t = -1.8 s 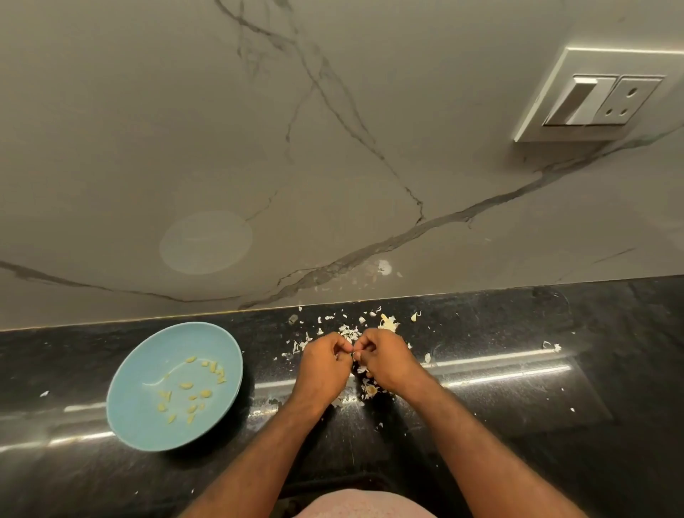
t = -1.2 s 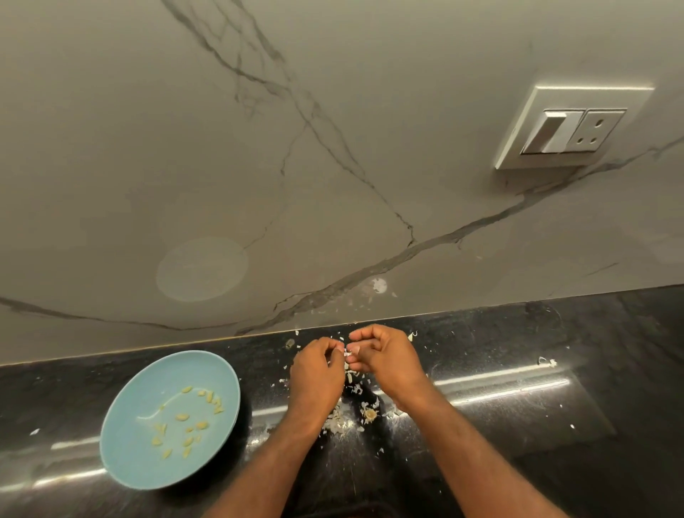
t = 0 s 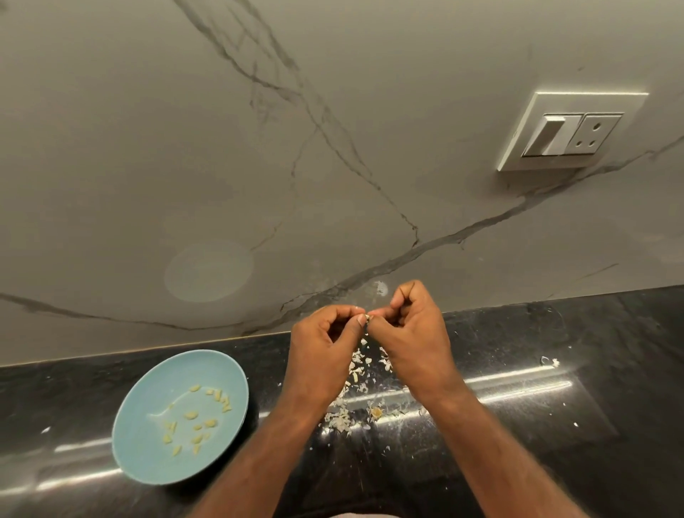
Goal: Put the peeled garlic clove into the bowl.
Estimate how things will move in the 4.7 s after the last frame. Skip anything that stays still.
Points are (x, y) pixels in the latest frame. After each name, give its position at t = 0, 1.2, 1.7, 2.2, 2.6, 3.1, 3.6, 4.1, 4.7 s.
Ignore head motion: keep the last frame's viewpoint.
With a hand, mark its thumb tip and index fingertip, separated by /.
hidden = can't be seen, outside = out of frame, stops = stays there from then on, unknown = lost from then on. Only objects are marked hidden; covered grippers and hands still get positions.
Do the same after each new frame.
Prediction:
small garlic clove: (367, 317) (361, 318) (357, 309) (368, 312) (366, 313) (360, 310) (353, 313) (361, 308) (357, 308)
left hand: (361, 317)/(366, 312) (351, 310)/(358, 311) (355, 307)/(357, 305) (363, 313)/(368, 306) (359, 309)/(367, 306) (354, 306)/(360, 298) (348, 308)/(353, 303) (361, 317)/(359, 306) (357, 314)/(357, 305)
right hand: (365, 319)/(391, 311) (365, 320)/(380, 307) (365, 318)/(361, 306) (364, 313)/(367, 321) (360, 313)/(367, 322) (360, 309)/(360, 315) (374, 312)/(366, 320) (366, 308)/(360, 309) (361, 311)/(358, 311)

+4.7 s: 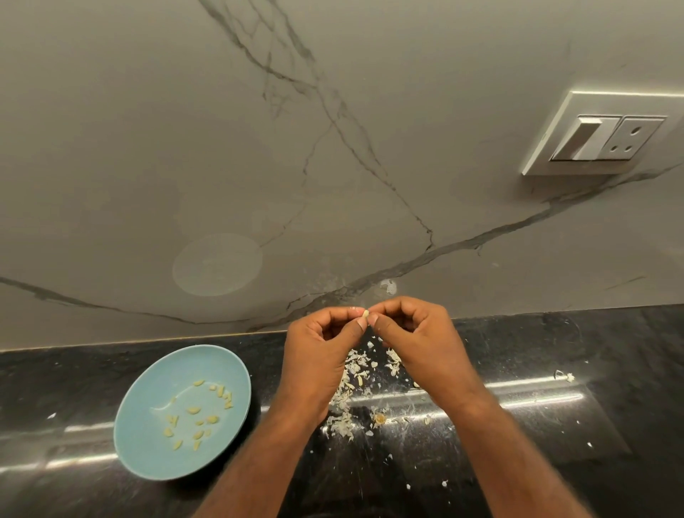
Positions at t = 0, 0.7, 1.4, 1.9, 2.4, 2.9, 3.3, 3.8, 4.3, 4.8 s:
left hand: (365, 320)/(365, 310) (368, 321)/(367, 300) (358, 313)/(367, 311) (363, 320)/(361, 305) (362, 316)/(368, 303) (366, 320)/(371, 303) (362, 318)/(371, 308) (363, 317)/(361, 305) (361, 317)/(351, 283) (364, 315)/(351, 282)
right hand: (369, 316)/(366, 316) (368, 315)/(368, 318) (375, 315)/(371, 321) (369, 314)/(365, 314) (367, 312)/(367, 312) (366, 314)/(366, 317) (361, 315)/(370, 324) (371, 317)/(373, 302) (368, 319)/(361, 314) (368, 321)/(362, 312)

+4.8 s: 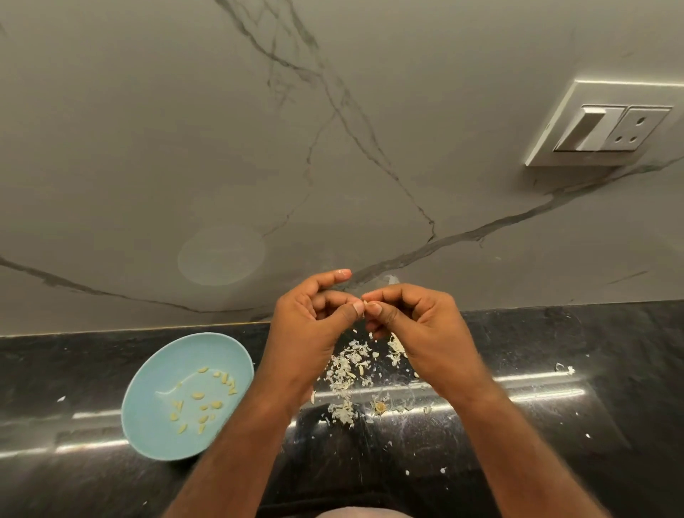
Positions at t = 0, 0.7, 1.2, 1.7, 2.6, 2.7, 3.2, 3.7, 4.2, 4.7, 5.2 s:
small garlic clove: (364, 304) (363, 305) (361, 311) (308, 339) hidden hidden hidden hidden hidden hidden hidden
pale garlic clove: hidden hidden hidden hidden hidden hidden hidden (361, 370) (378, 348) (394, 325) (373, 291)
left hand: (366, 302)/(353, 270) (369, 305)/(347, 272) (351, 309)/(337, 281) (312, 361)/(319, 373) (302, 390)/(312, 378) (303, 391)/(312, 377) (321, 398)/(318, 383) (315, 391)/(322, 392) (381, 352)/(379, 341) (388, 325)/(389, 317) (364, 290)/(367, 285)
right hand: (370, 308)/(363, 300) (371, 310)/(362, 296) (367, 307)/(353, 309) (311, 310)/(291, 323) (362, 378)/(354, 378) (366, 376)/(357, 375) (361, 377)/(356, 386) (366, 372)/(360, 372) (383, 348)/(375, 349) (390, 323)/(395, 329) (375, 293)/(373, 296)

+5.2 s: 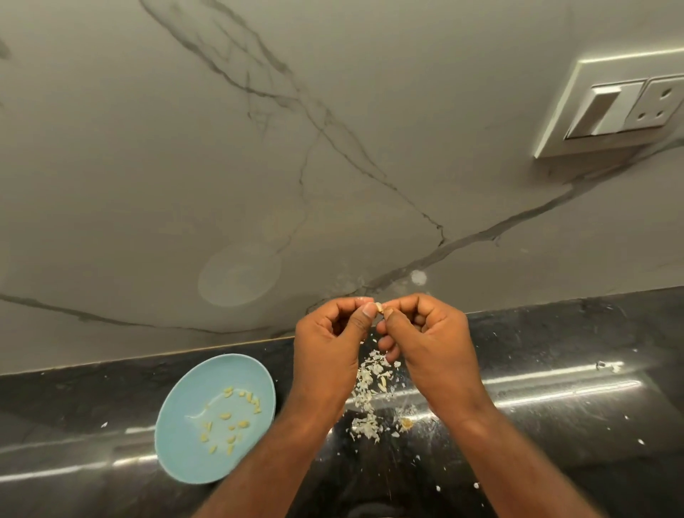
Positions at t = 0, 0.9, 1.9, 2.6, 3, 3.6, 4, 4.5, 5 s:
pale garlic clove: (379, 308) (393, 321) (400, 327) (386, 325) (384, 329) (386, 331) (385, 336) (389, 334) (380, 327)
left hand: (370, 307)/(374, 301) (395, 332)/(395, 319) (394, 328)/(398, 321) (376, 327)/(387, 323) (378, 330)/(384, 324) (377, 329)/(386, 334) (376, 332)/(385, 338) (380, 328)/(390, 339) (371, 324)/(382, 326)
right hand: (381, 310)/(379, 314) (398, 331)/(395, 327) (397, 328)/(398, 330) (392, 332)/(387, 331) (382, 333)/(384, 338) (390, 333)/(387, 336) (382, 337)/(385, 343) (384, 333)/(388, 338) (383, 332)/(382, 337)

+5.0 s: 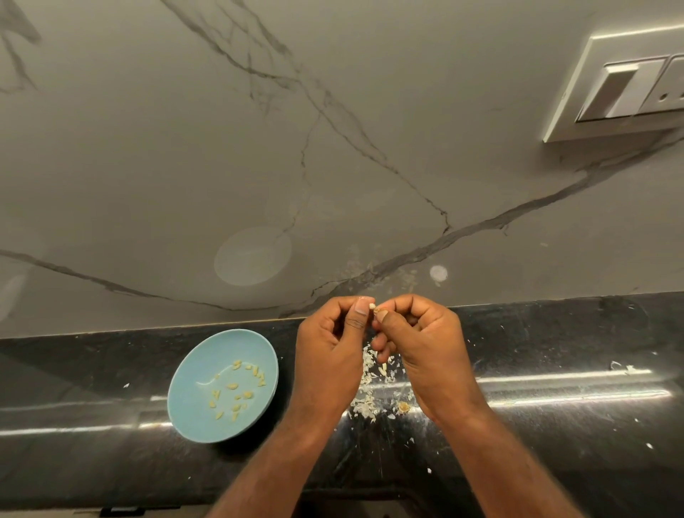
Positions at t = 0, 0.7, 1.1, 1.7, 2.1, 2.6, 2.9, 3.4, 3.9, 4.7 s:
left hand: (364, 303)/(375, 305) (364, 303)/(371, 305) (372, 309)/(378, 305) (361, 298)/(372, 314) (362, 301)/(371, 309) (386, 332)/(410, 335) (379, 312)/(377, 308) (377, 321)/(365, 339) (375, 309)/(380, 336) (374, 307)/(381, 302)
right hand: (375, 312)/(375, 316) (380, 312)/(382, 298) (380, 312)/(377, 312) (393, 299)/(385, 311) (375, 317)/(369, 295) (388, 300)/(382, 310) (388, 311)/(381, 314) (382, 316)/(378, 331) (387, 311)/(379, 315) (382, 303)/(371, 317)

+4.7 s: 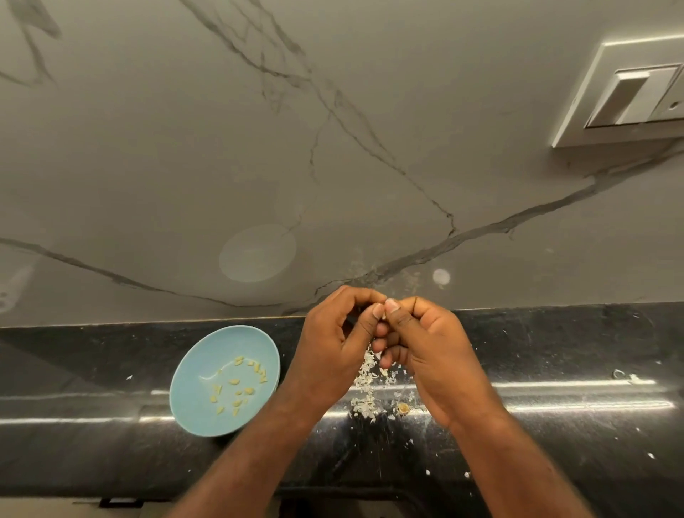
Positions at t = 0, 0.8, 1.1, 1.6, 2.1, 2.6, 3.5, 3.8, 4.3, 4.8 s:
pale garlic clove: (385, 311) (374, 315) (371, 316) (370, 316) (379, 308) (374, 311) (387, 307) (388, 306) (380, 310) (379, 309)
left hand: (378, 306)/(385, 302) (364, 304)/(376, 319) (355, 307)/(362, 303) (366, 311)/(363, 293) (372, 310)/(359, 283) (372, 308)/(358, 280) (359, 297)/(378, 301) (369, 311)/(379, 302) (376, 315)/(382, 315) (375, 312)/(380, 314)
right hand: (386, 303)/(375, 316) (381, 320)/(371, 307) (379, 323)/(376, 312) (374, 320)/(369, 318) (384, 313)/(378, 313) (376, 322)/(371, 304) (389, 315)/(385, 302) (392, 312)/(388, 301) (384, 323)/(383, 307) (385, 321)/(378, 303)

